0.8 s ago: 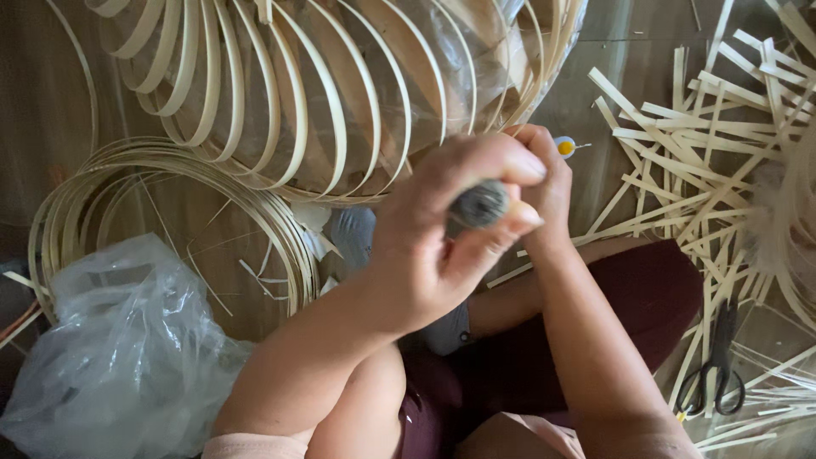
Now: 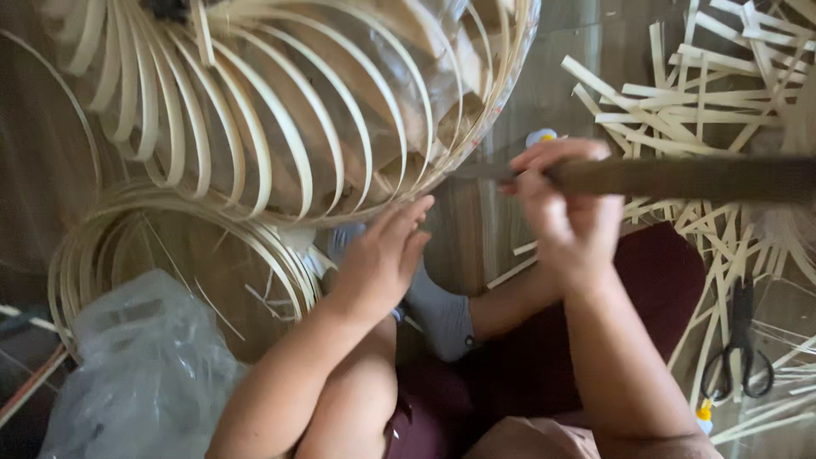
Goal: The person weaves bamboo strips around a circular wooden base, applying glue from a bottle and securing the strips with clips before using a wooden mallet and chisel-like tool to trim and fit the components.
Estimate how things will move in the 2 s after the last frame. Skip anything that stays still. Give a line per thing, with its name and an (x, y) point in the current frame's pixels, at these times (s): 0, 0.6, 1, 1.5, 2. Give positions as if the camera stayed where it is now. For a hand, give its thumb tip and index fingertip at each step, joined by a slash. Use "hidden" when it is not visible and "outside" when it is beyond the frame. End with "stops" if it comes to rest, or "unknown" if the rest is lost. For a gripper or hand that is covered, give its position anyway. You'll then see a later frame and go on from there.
long wooden-handled knife: (612, 176) (529, 218) (703, 112) (654, 129) (667, 111)
left hand: (430, 236)/(427, 194) (400, 228)/(421, 186) (397, 230)/(421, 185) (439, 225)/(451, 167) (461, 202)/(462, 131)
right hand: (535, 177)/(543, 169) (469, 208)/(471, 190) (582, 127)/(586, 126) (625, 133)/(632, 132) (550, 103)/(556, 94)

